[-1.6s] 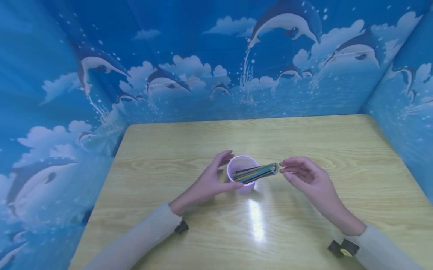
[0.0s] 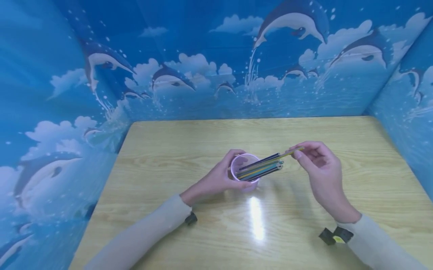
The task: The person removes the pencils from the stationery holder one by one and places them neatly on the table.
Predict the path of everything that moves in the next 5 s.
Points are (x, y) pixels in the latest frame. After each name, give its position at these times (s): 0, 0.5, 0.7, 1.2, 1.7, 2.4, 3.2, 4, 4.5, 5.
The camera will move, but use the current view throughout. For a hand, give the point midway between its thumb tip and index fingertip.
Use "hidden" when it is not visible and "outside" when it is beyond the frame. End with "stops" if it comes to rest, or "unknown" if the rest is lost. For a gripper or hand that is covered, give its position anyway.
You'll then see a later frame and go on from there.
yellow pencil: (273, 158) (298, 148) (310, 145) (310, 145) (298, 157) (285, 170) (286, 172) stops
right hand: (296, 151) (321, 137) (332, 131) (326, 123) (303, 129) (283, 143) (281, 149) (283, 145) (290, 141) (280, 151)

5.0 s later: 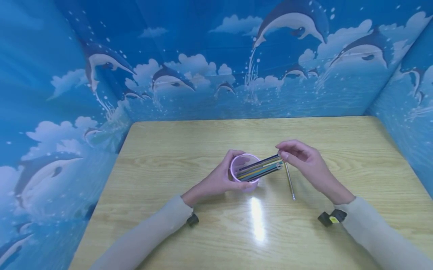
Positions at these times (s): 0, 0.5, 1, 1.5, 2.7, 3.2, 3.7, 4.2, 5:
dark blue pencil: (258, 162) (259, 163) (260, 162) (265, 156) (305, 135) (310, 150) (306, 164) (301, 170) (298, 171)
right hand: (280, 151) (275, 157) (274, 157) (280, 147) (325, 117) (318, 122) (303, 137) (294, 145) (292, 148)

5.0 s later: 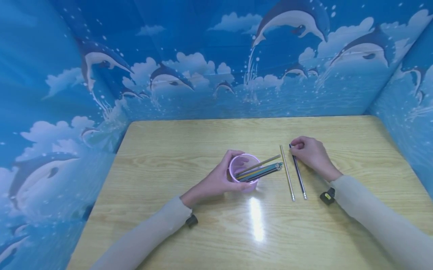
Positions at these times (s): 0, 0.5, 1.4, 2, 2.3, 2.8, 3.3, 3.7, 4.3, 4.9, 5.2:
yellow pencil: (259, 164) (259, 164) (259, 164) (259, 165) (259, 164) (266, 153) (277, 148) (291, 140) (318, 139) (322, 151) (322, 156)
right hand: (291, 148) (291, 147) (289, 147) (277, 159) (275, 158) (283, 145) (299, 133) (315, 125) (337, 113) (329, 119) (320, 126)

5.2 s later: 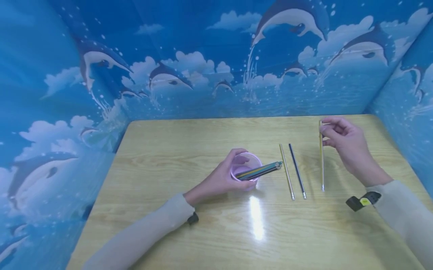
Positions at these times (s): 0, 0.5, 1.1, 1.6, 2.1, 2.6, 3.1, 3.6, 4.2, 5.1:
yellow pencil: (321, 155) (315, 164) (307, 168) stops
teal pencil: hidden hidden hidden hidden hidden hidden hidden hidden (260, 169) (287, 151)
right hand: (320, 125) (310, 136) (299, 143) (298, 146) (300, 142) (310, 134) (295, 150) (284, 162) (279, 164) (316, 136)

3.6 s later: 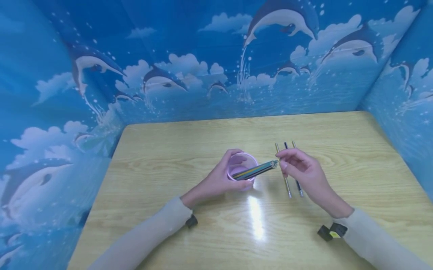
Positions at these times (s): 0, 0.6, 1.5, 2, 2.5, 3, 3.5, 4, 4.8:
teal pencil: hidden (256, 168) (281, 150) (299, 137) (316, 133) (317, 145) (315, 161) (313, 167) (310, 166)
right hand: (279, 161) (275, 163) (309, 134) (324, 125) (338, 117) (325, 118) (310, 135) (304, 143) (302, 143)

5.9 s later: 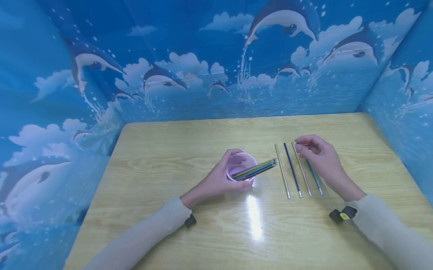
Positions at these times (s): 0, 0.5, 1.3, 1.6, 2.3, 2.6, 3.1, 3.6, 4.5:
teal pencil: hidden hidden hidden (253, 165) (270, 145) (290, 133) (315, 133) (325, 147) (326, 164)
right hand: (296, 144) (277, 157) (270, 160) (266, 157) (287, 132) (313, 118) (333, 108) (329, 114) (315, 137)

